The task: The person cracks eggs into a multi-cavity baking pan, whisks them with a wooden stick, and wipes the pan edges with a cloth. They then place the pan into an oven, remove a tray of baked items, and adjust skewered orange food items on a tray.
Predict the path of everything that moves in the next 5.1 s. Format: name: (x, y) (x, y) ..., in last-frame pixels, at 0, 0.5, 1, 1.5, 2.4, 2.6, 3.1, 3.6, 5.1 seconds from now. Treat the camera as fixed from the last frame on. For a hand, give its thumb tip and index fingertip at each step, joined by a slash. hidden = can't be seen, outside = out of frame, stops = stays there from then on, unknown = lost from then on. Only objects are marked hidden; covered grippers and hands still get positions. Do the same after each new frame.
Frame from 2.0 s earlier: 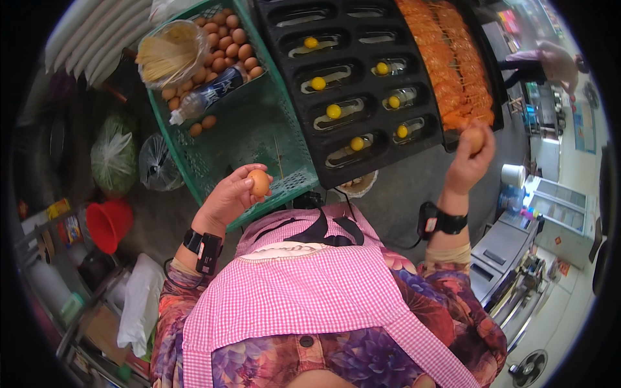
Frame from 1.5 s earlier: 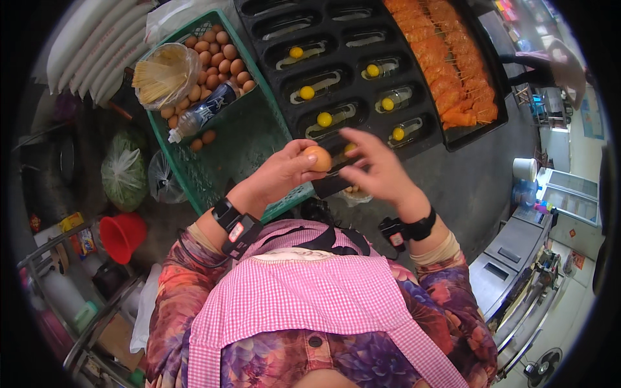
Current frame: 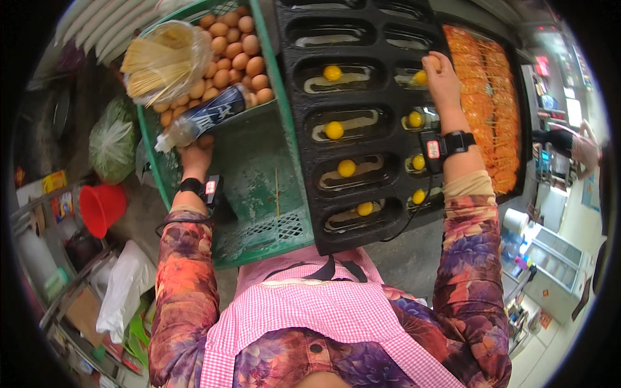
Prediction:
brown egg: (433, 64) (437, 67) (430, 69) (519, 137) hidden hidden hidden hidden hidden
brown egg: hidden hidden hidden (213, 207) (339, 249) (374, 160) (349, 33) (354, 19) (339, 13)
brown egg: (206, 141) (206, 142) (198, 166) (192, 210) (290, 247) (243, 229) (186, 231) (190, 227) (176, 242)
left hand: (211, 146)/(198, 133) (214, 145)/(201, 140) (197, 165)/(201, 162) (182, 205)/(204, 191) (270, 227)/(322, 218) (230, 212)/(277, 206) (182, 226)/(209, 205) (186, 225)/(218, 207) (175, 239)/(204, 214)
right hand: (425, 59)/(431, 55) (432, 60)/(439, 49) (423, 68)/(428, 53) (503, 134)/(525, 126) (332, 233)/(332, 197) (373, 134)/(362, 117) (337, 32)/(349, 23) (339, 20)/(349, 15) (334, 20)/outside

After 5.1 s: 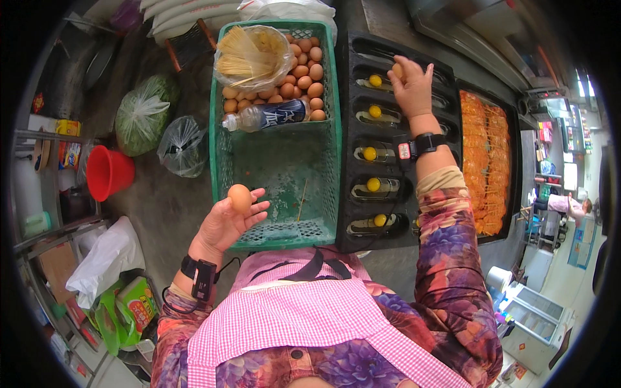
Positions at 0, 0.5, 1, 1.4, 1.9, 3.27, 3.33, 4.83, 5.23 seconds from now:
brown egg: (399, 71) (446, 252) hidden hidden hidden hidden hidden hidden hidden
brown egg: (239, 198) (274, 196) (359, 211) (415, 170) (452, 100) (445, 93) (447, 95) (415, 259) hidden
brown egg: hidden hidden hidden hidden hidden hidden hidden (288, 134) (358, 183)
brown egg: hidden hidden hidden hidden hidden hidden hidden (278, 152) (338, 202)
plastic bottle with blue label: (268, 115) (268, 115) (268, 115) (274, 114) (259, 119) (260, 187) stops
left hand: (229, 199)/(256, 190) (267, 192)/(290, 191) (348, 195)/(365, 215) (263, 139)/(257, 106) (237, 143)/(235, 112) (278, 117)/(259, 114) (278, 116)/(258, 114) (277, 120)/(294, 136) (348, 160)/(363, 189)
right hand: (391, 74)/(396, 59) (442, 247)/(453, 237) (361, 236)/(359, 215) (426, 160)/(413, 152) (444, 94)/(451, 96) (441, 87)/(447, 83) (442, 89)/(442, 91) (414, 260)/(419, 248) (373, 211)/(382, 175)

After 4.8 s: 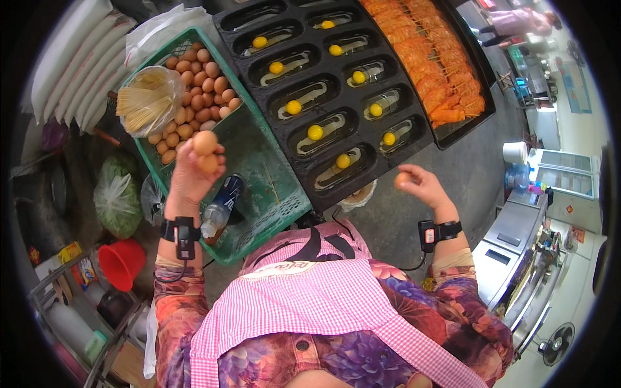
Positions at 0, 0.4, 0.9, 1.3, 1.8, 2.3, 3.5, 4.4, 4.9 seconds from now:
brown egg: (205, 143) (277, 146) (274, 4) (268, 4) outside (268, 3) (406, 170) hidden hidden
brown egg: (207, 162) (269, 175) (218, 193) (216, 214) (220, 220) (220, 222) (234, 193) outside outside
left hand: (187, 138)/(212, 140) (253, 132)/(287, 148) (200, 166)/(228, 166) (197, 194)/(221, 189) (209, 203)/(226, 197) (210, 206)/(226, 199) (223, 190)/(242, 178) (211, 161)/(234, 142) (193, 188)/(209, 170)
right hand: (402, 182)/(402, 167) (301, 165)/(280, 127) (264, 5)/(268, 7) (257, 7)/outside outside outside (399, 173)/(403, 154) outside outside

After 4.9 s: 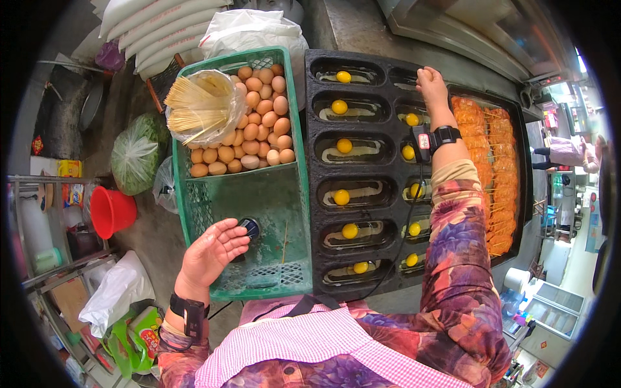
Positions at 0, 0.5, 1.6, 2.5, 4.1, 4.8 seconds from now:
brown egg: (424, 75) (424, 71) (467, 67) hidden hidden hidden
thin wooden stick: hidden hidden (183, 120) (271, 258) (373, 273) (348, 282)
left hand: (211, 235)/(234, 221) (183, 182)/(193, 172) (172, 128)/(171, 127) (216, 253)/(221, 254) (211, 307)/(215, 297) (199, 290)/(204, 278)
right hand: (418, 71)/(423, 70) (419, 67)/(426, 64) (465, 64)/(471, 56) (414, 304)/(430, 286) (378, 285)/(380, 279) (365, 295)/(366, 288)

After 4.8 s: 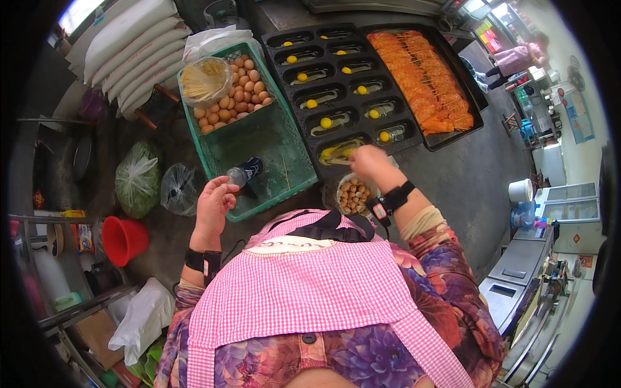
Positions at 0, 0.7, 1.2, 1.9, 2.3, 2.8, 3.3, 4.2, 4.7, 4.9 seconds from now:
thin wooden stick: (342, 161) (324, 135) (330, 135) (329, 101) (314, 105) (314, 109) (314, 77) (308, 64) (306, 57) (301, 56)
left hand: (224, 185)/(227, 178) (208, 195)/(210, 190) (205, 190)/(208, 184) (215, 194)/(217, 188) (222, 198)/(223, 192) (227, 195)/(228, 190) (225, 206)/(225, 201) (228, 207)/(228, 202) (229, 222)/(229, 218) (229, 223)/(229, 218)
right hand: (359, 165)/(358, 163) (340, 134)/(340, 133) (347, 132)/(349, 131) (333, 108)/(332, 107) (329, 106)/(328, 104) (333, 104)/(332, 103) (325, 75)/(323, 75) (332, 71)/(331, 70) (310, 58)/(311, 57) (307, 57)/(308, 57)

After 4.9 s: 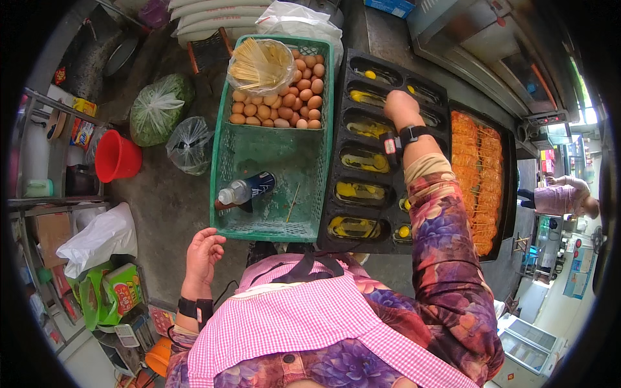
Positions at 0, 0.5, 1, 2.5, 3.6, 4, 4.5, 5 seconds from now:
thin wooden stick: (377, 97) (388, 105) (381, 77) (420, 96) (432, 126) (426, 126) (437, 128) (418, 149)
right hand: (383, 104)/(384, 102) (396, 107)/(395, 104) (393, 81)/(391, 79) (432, 100)/(432, 99) (440, 128)/(439, 128) (439, 133)/(439, 131) (447, 134)/(446, 132) (433, 158)/(433, 156)

